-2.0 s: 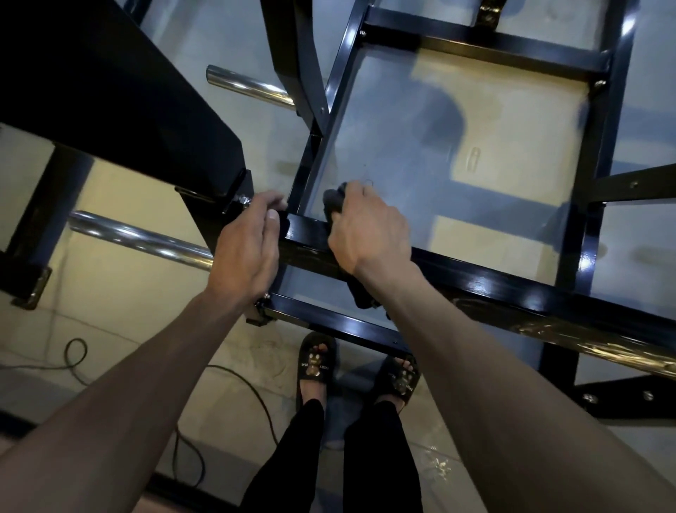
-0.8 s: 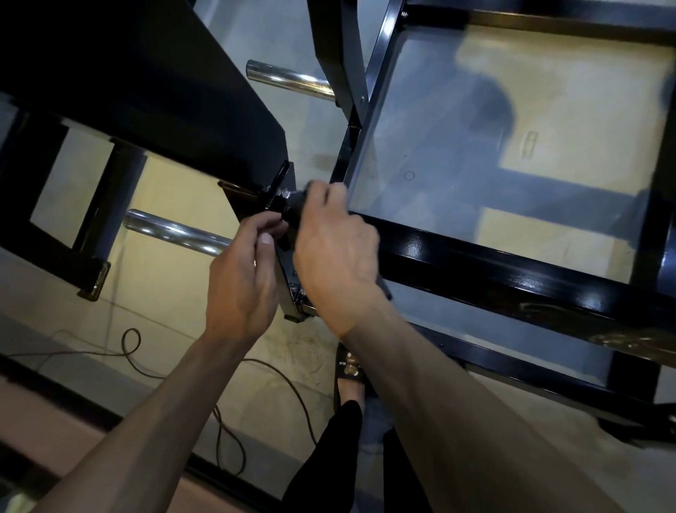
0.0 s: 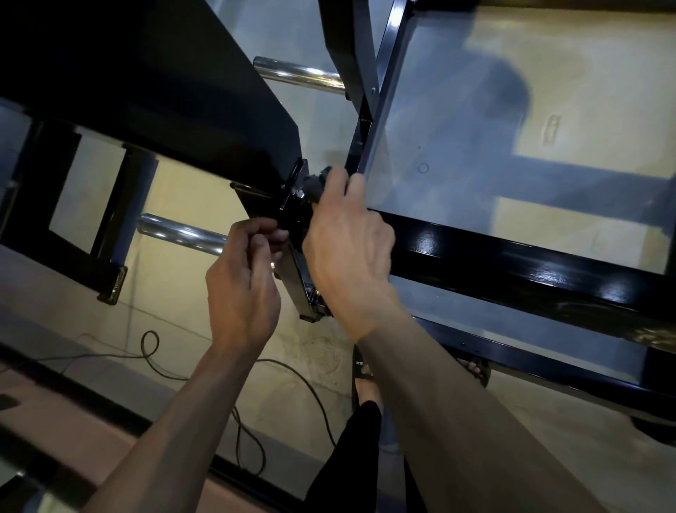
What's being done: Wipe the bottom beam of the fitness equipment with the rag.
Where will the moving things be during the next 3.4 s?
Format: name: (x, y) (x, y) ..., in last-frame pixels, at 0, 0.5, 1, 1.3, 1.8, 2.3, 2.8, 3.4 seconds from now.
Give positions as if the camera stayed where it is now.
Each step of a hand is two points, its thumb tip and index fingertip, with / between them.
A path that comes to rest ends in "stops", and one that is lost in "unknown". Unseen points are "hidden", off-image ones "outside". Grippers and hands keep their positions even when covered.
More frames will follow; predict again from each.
dark folded cleaning rag: (315, 193) (360, 214) (592, 312) (440, 208) outside (583, 239) (488, 233) (356, 249)
left hand: (256, 236)/(271, 223) (278, 263)/(291, 251) (341, 254)/(355, 230) (373, 248)/(394, 223) (455, 253)/(469, 222) (461, 254)/(474, 218) (405, 263)/(424, 224) (262, 249)/(251, 231)
right hand: (326, 205)/(338, 181) (360, 226)/(380, 202) (599, 266)/(631, 260) (439, 221)/(460, 200) outside (593, 240)/(609, 221) (496, 224)/(511, 206) (318, 211)/(325, 196)

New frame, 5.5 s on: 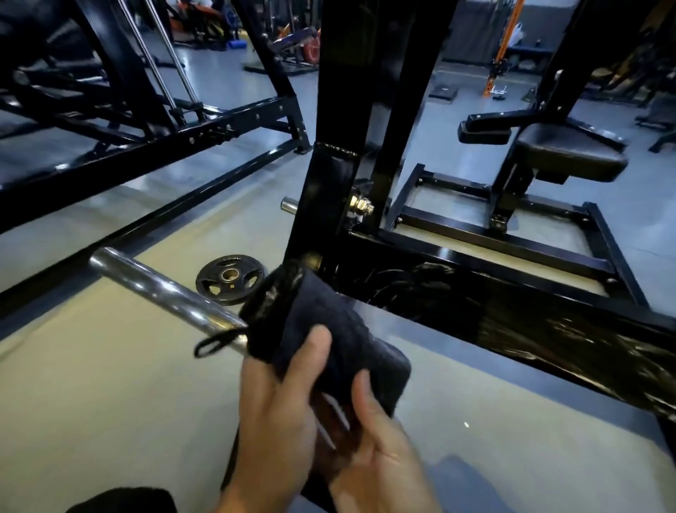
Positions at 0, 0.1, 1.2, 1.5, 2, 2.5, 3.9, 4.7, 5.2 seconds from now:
dark folded cleaning rag: hidden (276, 309) (398, 347) (339, 329) (382, 350) (445, 368) (355, 272) (424, 290) (442, 286)

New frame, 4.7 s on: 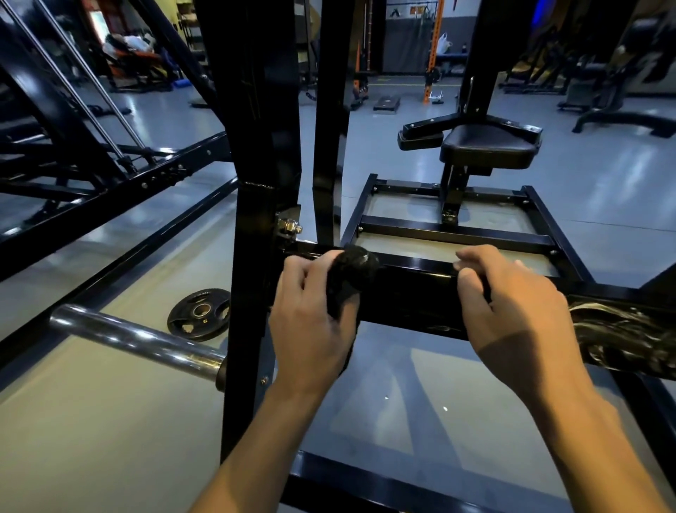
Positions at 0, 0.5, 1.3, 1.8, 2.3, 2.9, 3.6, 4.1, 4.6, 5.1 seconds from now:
dark folded cleaning rag: (351, 288) (362, 282) (382, 357) (404, 350) (409, 332) (423, 333) (446, 287) (472, 292) (470, 294) (348, 311)
left hand: (352, 284)/(333, 256) (368, 264)/(355, 241) (383, 333)/(370, 308) (408, 329)/(393, 299) (416, 307)/(400, 277) (425, 309)/(411, 277) (452, 246)/(431, 226) (482, 257)/(461, 229) (487, 244)/(464, 230) (351, 287)/(335, 267)
right hand: (472, 263)/(460, 249) (476, 273)/(465, 252) (476, 278)/(465, 256) (484, 279)/(465, 256) (485, 277)/(467, 257) (485, 277)/(468, 257) (541, 275)/(528, 220) (564, 294)/(535, 254) (566, 290)/(537, 259) (559, 289)/(537, 260)

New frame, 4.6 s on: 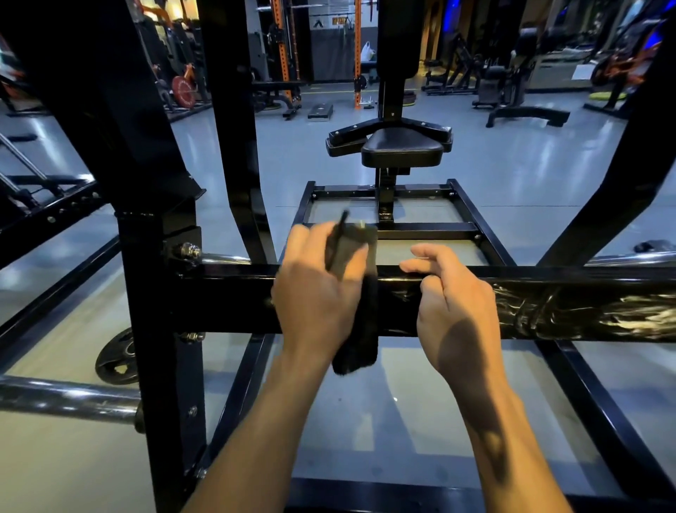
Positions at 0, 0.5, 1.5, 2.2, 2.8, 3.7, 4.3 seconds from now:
dark folded cleaning rag: (357, 294) (247, 329) (210, 240) (331, 261) (311, 278) (185, 365) (190, 373)
left hand: (363, 246)/(346, 235) (247, 305)/(230, 287) (229, 232)/(230, 219) (360, 247)/(351, 228) (314, 264)/(293, 238) (188, 345)/(170, 327) (193, 343)/(169, 331)
right hand: (437, 278)/(413, 253) (433, 278)/(414, 254) (423, 282)/(406, 254) (424, 287)/(405, 258) (429, 289)/(418, 250) (420, 293)/(413, 253) (419, 290)/(412, 247)

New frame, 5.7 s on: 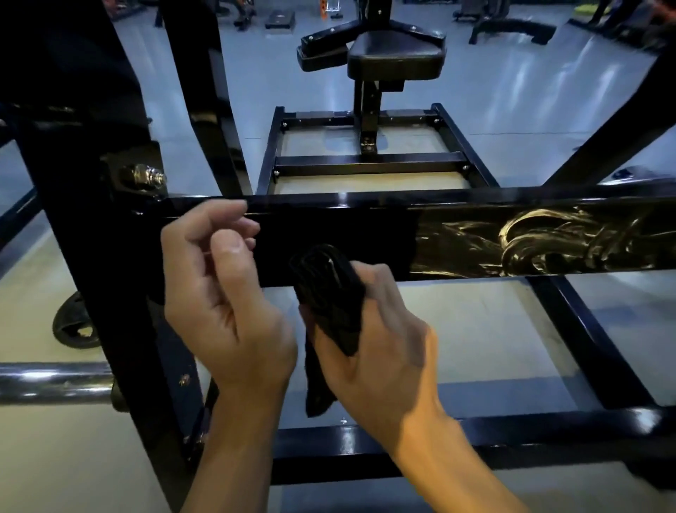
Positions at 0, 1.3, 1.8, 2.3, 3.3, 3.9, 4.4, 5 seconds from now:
dark folded cleaning rag: (327, 312) (499, 316) (498, 321) (399, 289) (473, 323) (497, 276) (512, 267) (530, 267)
left hand: (227, 242)/(243, 211) (329, 238)/(336, 189) (313, 236)/(321, 184) (300, 236)/(309, 176) (315, 239)/(330, 187) (350, 235)/(356, 195) (370, 245)/(371, 205) (392, 238)/(388, 206)
right hand: (309, 312)/(333, 273) (495, 294)/(525, 282) (482, 296)/(517, 290) (393, 270)/(409, 251) (475, 305)/(494, 286) (497, 248)/(517, 229) (517, 233)/(527, 219) (532, 237)/(546, 213)

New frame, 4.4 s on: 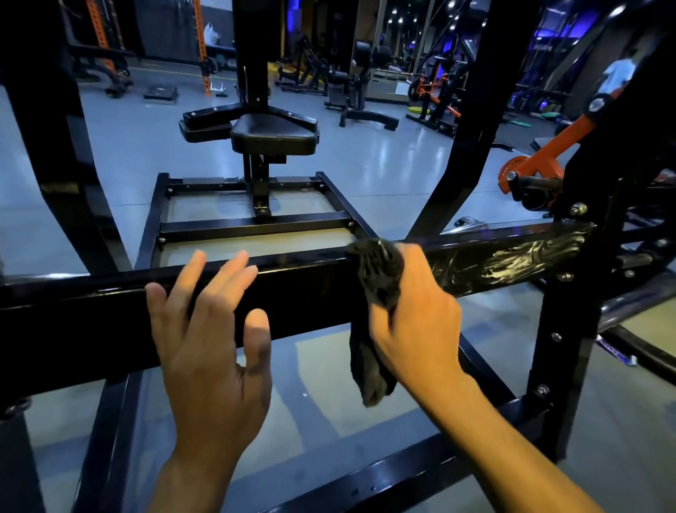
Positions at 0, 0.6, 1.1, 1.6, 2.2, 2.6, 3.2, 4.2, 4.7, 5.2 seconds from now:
dark folded cleaning rag: (374, 307) (386, 305) (391, 302) (497, 308) (357, 325) (449, 310) (486, 301) (404, 333) (414, 346) (409, 320)
left hand: (251, 306)/(250, 270) (272, 297)/(267, 268) (327, 277)/(326, 240) (356, 211)/(354, 205) (344, 203)/(337, 220) (348, 204)/(338, 221) (355, 204)/(342, 218) (347, 198)/(339, 210) stops
right hand: (372, 279)/(377, 267) (383, 281)/(389, 261) (386, 285)/(391, 267) (513, 275)/(514, 273) (361, 308)/(376, 304) (434, 303)/(461, 292) (485, 299)/(501, 282) (423, 322)/(418, 313) (408, 323)/(420, 317) (396, 287)/(425, 283)

